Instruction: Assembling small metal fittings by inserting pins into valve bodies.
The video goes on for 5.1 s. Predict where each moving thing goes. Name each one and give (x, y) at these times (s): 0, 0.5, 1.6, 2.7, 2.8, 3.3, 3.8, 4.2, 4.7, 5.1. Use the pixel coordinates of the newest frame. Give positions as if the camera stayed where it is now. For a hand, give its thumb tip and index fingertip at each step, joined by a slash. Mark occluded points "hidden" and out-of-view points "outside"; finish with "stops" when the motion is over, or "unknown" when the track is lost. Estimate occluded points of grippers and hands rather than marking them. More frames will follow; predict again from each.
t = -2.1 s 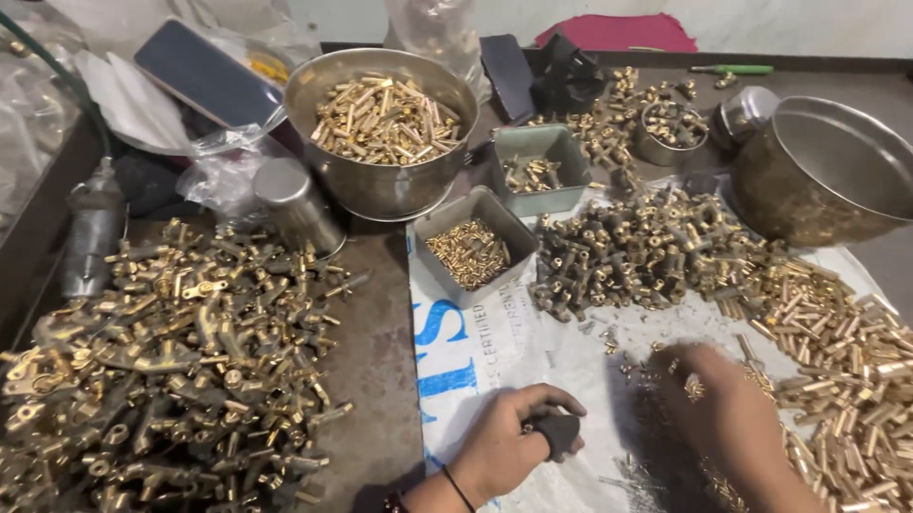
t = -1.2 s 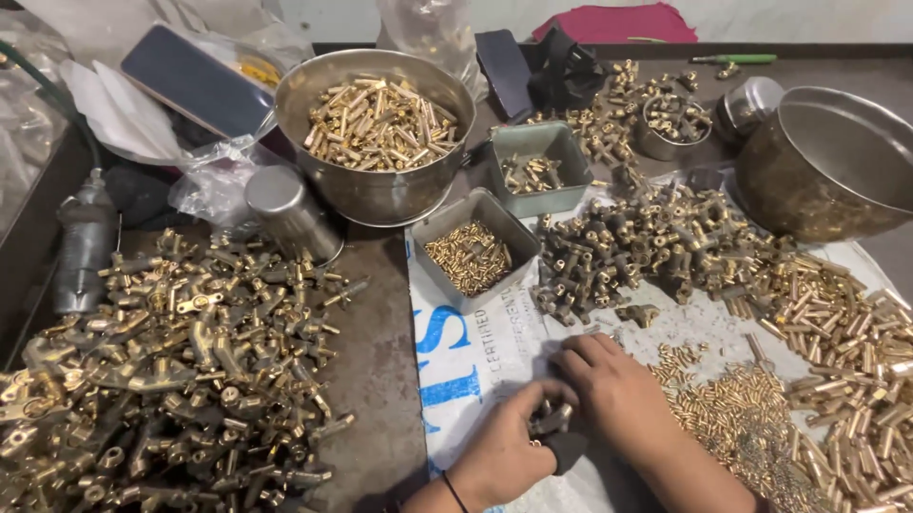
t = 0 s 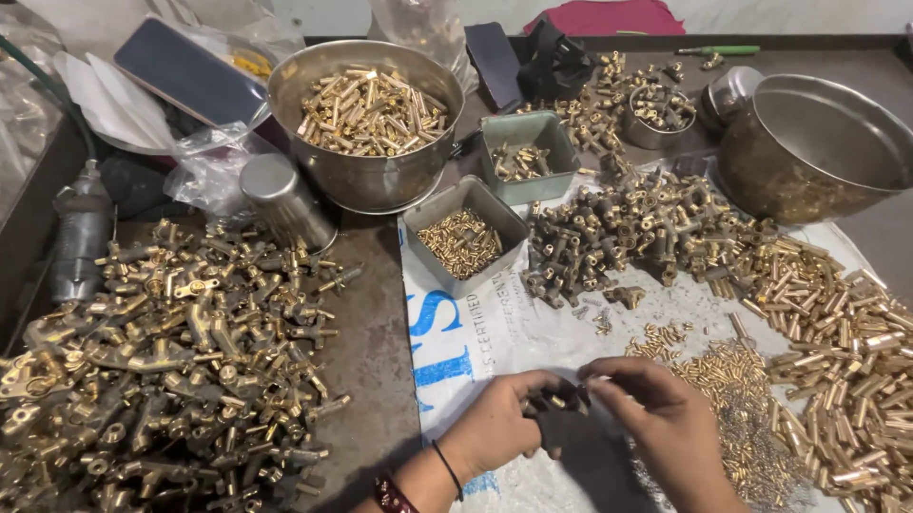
dark brass valve body: (556, 400) (552, 399) (563, 397) (561, 404) (560, 401) (557, 410) (528, 440) (530, 441) (533, 434) (531, 430)
left hand: (570, 420)/(578, 403) (565, 421)/(573, 400) (566, 423)/(580, 406) (564, 428)/(570, 416) (560, 425)/(571, 412) (571, 431)/(571, 429) (564, 398)/(572, 423) (561, 399)/(569, 425) (556, 386)/(566, 423) (554, 377)/(565, 420)
right hand: (600, 387)/(596, 371) (591, 403)/(588, 394) (596, 383)/(586, 366) (589, 397)/(588, 387) (584, 400)/(587, 386) (589, 399)/(581, 387) (715, 327)/(711, 316) (711, 331)/(716, 321) (702, 330)/(706, 317) (722, 334)/(722, 319)

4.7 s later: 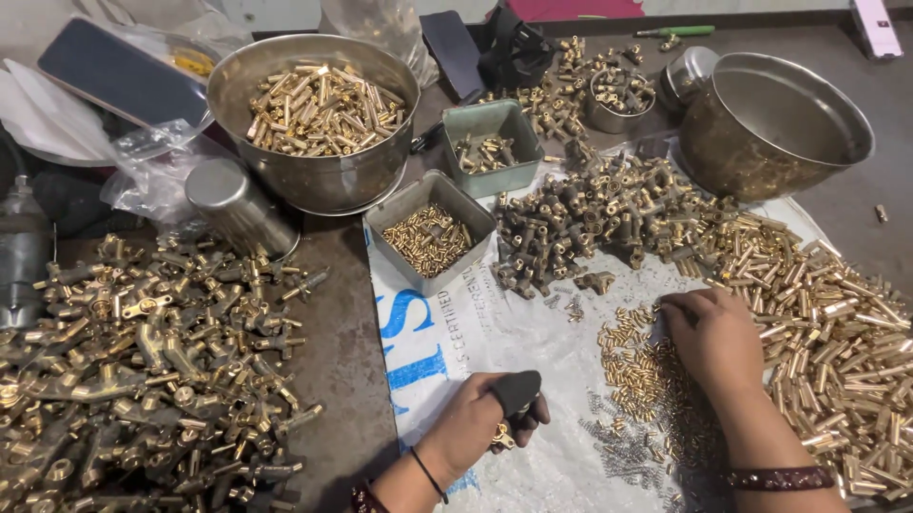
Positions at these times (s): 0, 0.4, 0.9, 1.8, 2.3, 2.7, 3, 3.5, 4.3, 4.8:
dark brass valve body: (506, 430) (504, 426) (501, 420) (500, 434) (501, 387) (502, 390) (509, 389) (514, 404) (526, 394) (532, 402)
dark brass valve body: (595, 282) (595, 282) (595, 282) hidden hidden (573, 295) (528, 379) (537, 387) (542, 394) (549, 403)
left hand: (527, 380)/(539, 416) (524, 371)/(538, 414) (516, 361)/(533, 403) (528, 380)/(539, 410) (528, 382)/(536, 362) (538, 386)/(547, 369) (533, 401)/(549, 384) (535, 406)/(550, 390) (541, 419)/(552, 408) (542, 426)/(557, 414)
right hand: (670, 310)/(673, 297) (689, 313)/(688, 298) (647, 324)/(651, 312) (578, 322)/(579, 300) (570, 313)/(567, 289) (561, 311)/(555, 293) (544, 383)/(547, 369) (764, 332)/(757, 314) (572, 371)/(565, 363) (565, 376)/(562, 374)

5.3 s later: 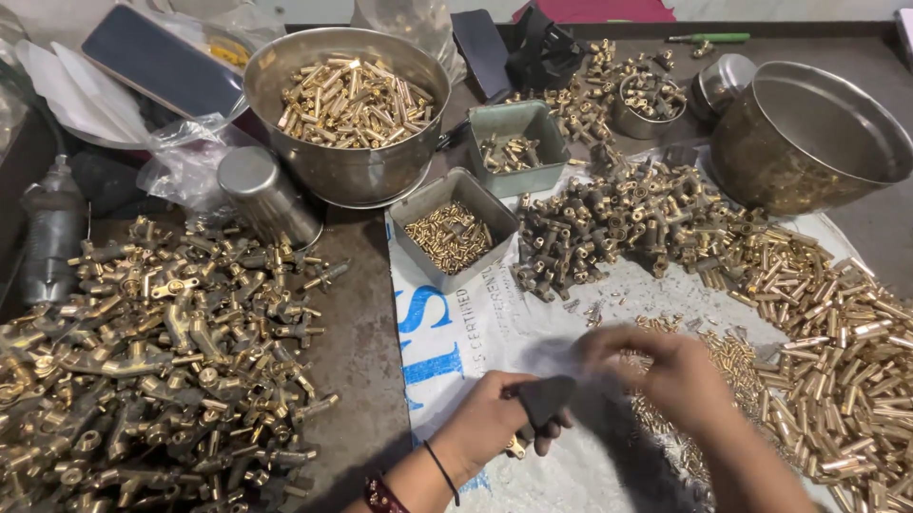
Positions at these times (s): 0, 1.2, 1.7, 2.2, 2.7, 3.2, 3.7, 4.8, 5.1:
dark brass valve body: (519, 439) (510, 423) (510, 422) (515, 424) (513, 422) (485, 401) hidden hidden hidden
left hand: (557, 396)/(563, 421) (531, 366)/(545, 386) (531, 368)/(544, 386) (528, 368)/(539, 387) (533, 370)/(544, 390) (481, 383)/(498, 380) (248, 346)/(207, 270) (577, 405)/(592, 384) (573, 407)/(581, 391)
right hand: (601, 370)/(591, 350) (546, 405)/(555, 392) (543, 398)/(555, 385) (548, 404)/(554, 392) (545, 407)/(553, 393) (550, 425)/(555, 409) (648, 323)/(652, 309) (640, 325)/(648, 310) (652, 330)/(651, 299)

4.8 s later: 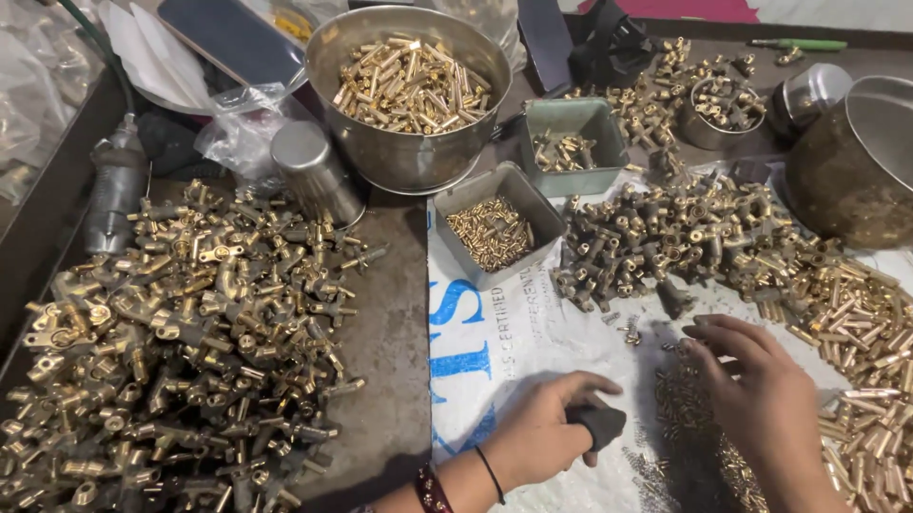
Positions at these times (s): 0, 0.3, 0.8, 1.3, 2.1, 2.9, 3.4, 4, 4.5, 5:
dark brass valve body: (588, 406) (580, 401) (606, 420) (582, 396) (582, 405) (596, 432) (558, 373) (567, 382) (572, 390) (577, 405)
brass pin: hidden hidden hidden hidden hidden hidden hidden hidden (622, 393) (595, 395)
left hand: (605, 426)/(624, 407) (600, 427)/(611, 412) (598, 442)/(610, 419) (598, 419)/(613, 402) (584, 432)/(612, 417) (602, 456)/(610, 432) (574, 383)/(577, 365) (576, 400)/(587, 379) (590, 409)/(594, 395) (587, 430)/(592, 414)
right hand: (685, 350)/(695, 334) (699, 359)/(702, 324) (652, 346)/(640, 322) (645, 425)/(637, 392) (636, 435)/(629, 405) (622, 440)/(627, 423) (860, 375)/(879, 370) (802, 353)/(817, 344) (628, 408)/(623, 390) (610, 397)/(603, 388)

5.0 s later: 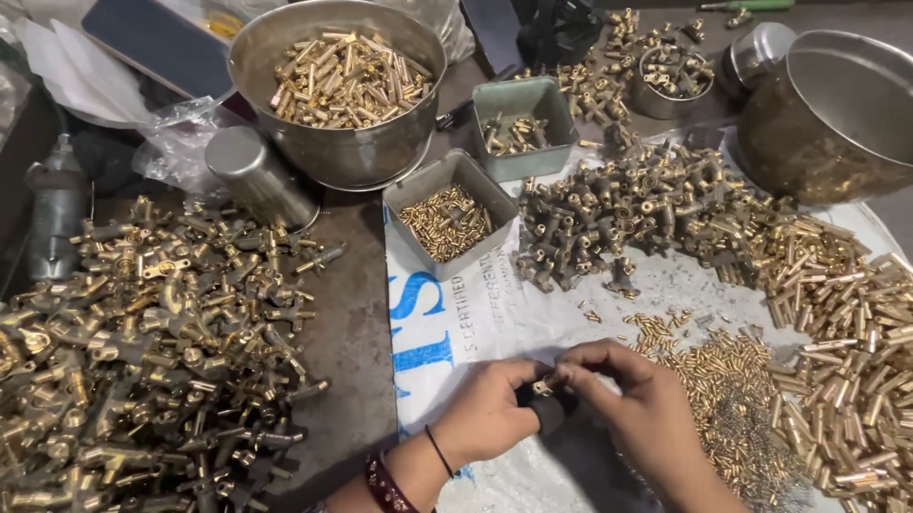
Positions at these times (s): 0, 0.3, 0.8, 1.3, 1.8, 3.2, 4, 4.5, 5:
dark brass valve body: (542, 388) (541, 385) (527, 398) (519, 369) (518, 389) (519, 381) (504, 344) (551, 372) (548, 380)
dark brass valve body: (621, 276) (621, 276) (621, 276) (621, 276) (621, 276) hidden (523, 327) (527, 365) hidden
left hand: (553, 411)/(558, 394) (551, 412)/(558, 396) (535, 350)/(544, 393) (520, 332)/(539, 369) (522, 333)/(525, 372) (528, 350)/(549, 363) (529, 368)/(522, 313) (550, 390)/(560, 359) (559, 402)/(557, 383)
right hand: (573, 377)/(566, 368) (566, 377)/(553, 364) (589, 311)/(590, 294) (562, 357)/(558, 337) (543, 388)/(538, 368) (620, 297)/(625, 277) (557, 450)/(548, 437) (588, 373)/(588, 358) (612, 367)/(601, 350)

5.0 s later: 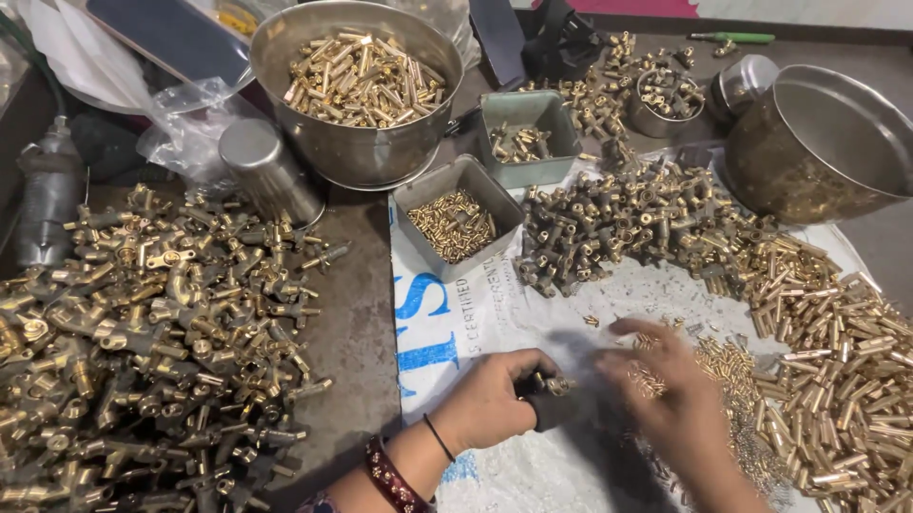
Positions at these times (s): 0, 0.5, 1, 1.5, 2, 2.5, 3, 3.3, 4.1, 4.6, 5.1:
dark brass valve body: (551, 385) (549, 380) (560, 391) (569, 397) (528, 413) (529, 390) (527, 395) stops
left hand: (562, 406)/(560, 388) (563, 399)/(558, 389) (560, 414)/(570, 408) (559, 418)/(566, 405) (552, 377)/(561, 391) (537, 334)/(549, 401) (527, 349)/(537, 378) (528, 353)/(534, 374) (543, 356)/(550, 387) (536, 356)/(544, 382) (543, 366)/(553, 396)
right hand: (611, 374)/(602, 357) (748, 331)/(753, 316) (608, 370)/(596, 354) (590, 397)/(608, 366) (592, 378)/(595, 343) (603, 327)/(596, 316) (569, 397)/(566, 371) (564, 405)/(559, 379) (560, 395)/(567, 375) (558, 396)/(567, 381) (554, 405)/(565, 391)

